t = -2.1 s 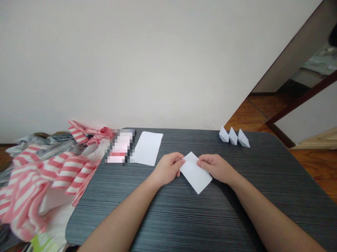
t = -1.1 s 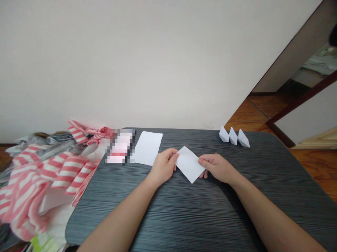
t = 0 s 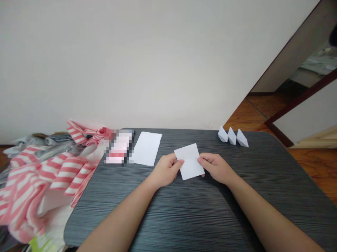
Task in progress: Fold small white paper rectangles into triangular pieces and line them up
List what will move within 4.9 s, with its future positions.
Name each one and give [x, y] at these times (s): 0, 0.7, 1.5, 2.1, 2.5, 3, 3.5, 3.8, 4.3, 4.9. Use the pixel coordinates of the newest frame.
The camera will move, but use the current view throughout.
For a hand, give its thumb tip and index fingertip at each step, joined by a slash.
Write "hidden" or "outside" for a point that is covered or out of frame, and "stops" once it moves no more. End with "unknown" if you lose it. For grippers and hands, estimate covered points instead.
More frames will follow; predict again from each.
small white folded paper: [190, 162] [189, 162] [188, 165] [187, 164] [188, 163] [188, 164] [188, 164] [188, 169] stops
left hand: [184, 160]/[183, 167] [182, 158]/[185, 158] [178, 157]/[183, 160] [182, 158]/[183, 156] [181, 158]/[183, 155] [182, 159]/[183, 155] [182, 159]/[182, 154] [186, 162]/[188, 160] [190, 165]/[192, 170] [186, 161]/[185, 169]
right hand: [198, 160]/[200, 170] [196, 160]/[191, 160] [199, 161]/[192, 163] [198, 161]/[190, 162] [196, 160]/[191, 158] [197, 160]/[195, 165] [197, 159]/[198, 166] [195, 163]/[195, 170] [193, 165]/[193, 173] [195, 163]/[195, 171]

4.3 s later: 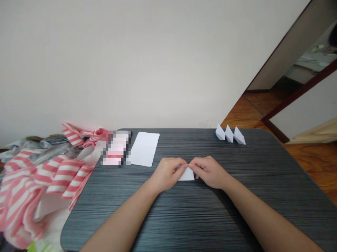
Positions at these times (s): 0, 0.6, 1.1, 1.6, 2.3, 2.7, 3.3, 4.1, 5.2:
small white folded paper: [186, 173] [186, 171] [186, 169] [187, 167] [185, 169] [184, 170] [185, 162] [181, 163] [184, 168]
left hand: [187, 165]/[189, 170] [183, 162]/[183, 169] [180, 160]/[180, 168] [182, 159]/[182, 167] [182, 161]/[183, 165] [183, 161]/[183, 166] [180, 156]/[181, 160] [178, 155]/[180, 160] [186, 165]/[185, 166]
right hand: [190, 166]/[190, 173] [192, 163]/[193, 171] [193, 162]/[194, 169] [193, 159]/[195, 168] [191, 162]/[192, 170] [190, 163]/[190, 169] [191, 159]/[192, 167] [194, 162]/[187, 156] [190, 164]/[190, 167]

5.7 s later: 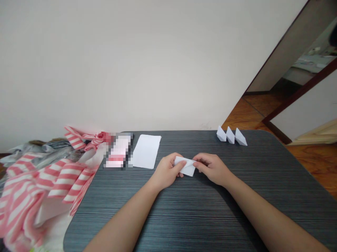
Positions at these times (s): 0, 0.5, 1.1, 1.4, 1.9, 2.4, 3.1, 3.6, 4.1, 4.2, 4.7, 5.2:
left hand: [186, 162]/[186, 164] [186, 162]/[186, 165] [185, 161]/[185, 165] [185, 161]/[185, 165] [186, 162]/[186, 165] [186, 163]/[187, 166] [189, 167]/[187, 163] [188, 166]/[187, 160] [187, 165]/[185, 160] [186, 164]/[185, 161] [185, 163]/[185, 157] [185, 168]/[191, 155]
right hand: [194, 163]/[193, 164] [195, 163]/[195, 168] [198, 157]/[196, 167] [195, 161]/[197, 170] [194, 163]/[195, 169] [192, 165]/[193, 171] [192, 165]/[195, 171] [193, 163]/[196, 170] [195, 162]/[198, 169] [194, 162]/[198, 169] [195, 160]/[199, 168] [196, 158]/[199, 166]

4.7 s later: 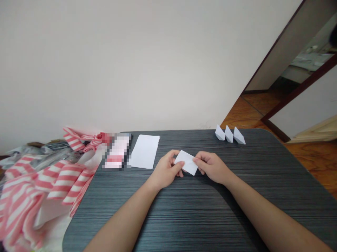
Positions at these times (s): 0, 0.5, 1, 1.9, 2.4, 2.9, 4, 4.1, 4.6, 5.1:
left hand: [185, 162]/[184, 156] [184, 167]/[191, 154] [184, 160]/[184, 167] [182, 158]/[183, 162] [182, 158]/[184, 159] [184, 159]/[183, 159] [184, 160]/[184, 159] stops
right hand: [194, 159]/[199, 167] [196, 157]/[199, 165] [194, 161]/[193, 166] [195, 162]/[187, 160] [196, 162]/[186, 161] [196, 158]/[189, 158] [195, 161]/[197, 172] stops

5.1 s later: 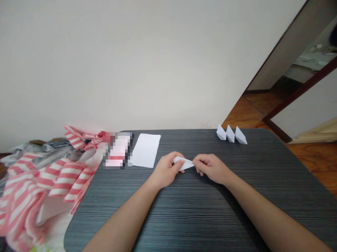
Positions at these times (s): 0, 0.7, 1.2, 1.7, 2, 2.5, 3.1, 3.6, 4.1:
left hand: [184, 161]/[186, 161] [185, 163]/[187, 163] [187, 163]/[189, 167] [185, 161]/[186, 165] [184, 159]/[185, 165] [181, 157]/[183, 164] [180, 156]/[182, 162] [181, 156]/[182, 163] [183, 158]/[186, 161]
right hand: [194, 162]/[196, 170] [193, 164]/[196, 170] [191, 166]/[194, 172] [193, 165]/[195, 171] [193, 165]/[196, 171] [194, 162]/[197, 170] [197, 157]/[198, 166] [197, 159]/[201, 168] [198, 154]/[198, 163]

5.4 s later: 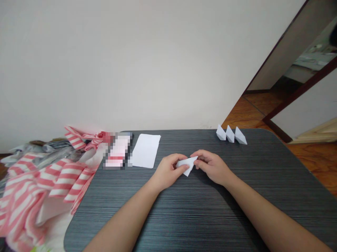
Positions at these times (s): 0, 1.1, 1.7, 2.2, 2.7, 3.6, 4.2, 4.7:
small white folded paper: [187, 165] [190, 167] [193, 172] [193, 173] [188, 166] [188, 161] [188, 166] [184, 165]
left hand: [188, 166]/[190, 161] [187, 166]/[184, 166] [189, 170]/[188, 173] [190, 170]/[189, 174] [186, 162]/[186, 166] [182, 157]/[186, 164] [186, 162]/[188, 165] [183, 159]/[184, 164]
right hand: [195, 162]/[191, 159] [194, 162]/[198, 164] [192, 165]/[194, 166] [193, 164]/[191, 168] [193, 164]/[194, 172] [196, 159]/[196, 167] [195, 162]/[195, 169] [193, 172]/[192, 165]

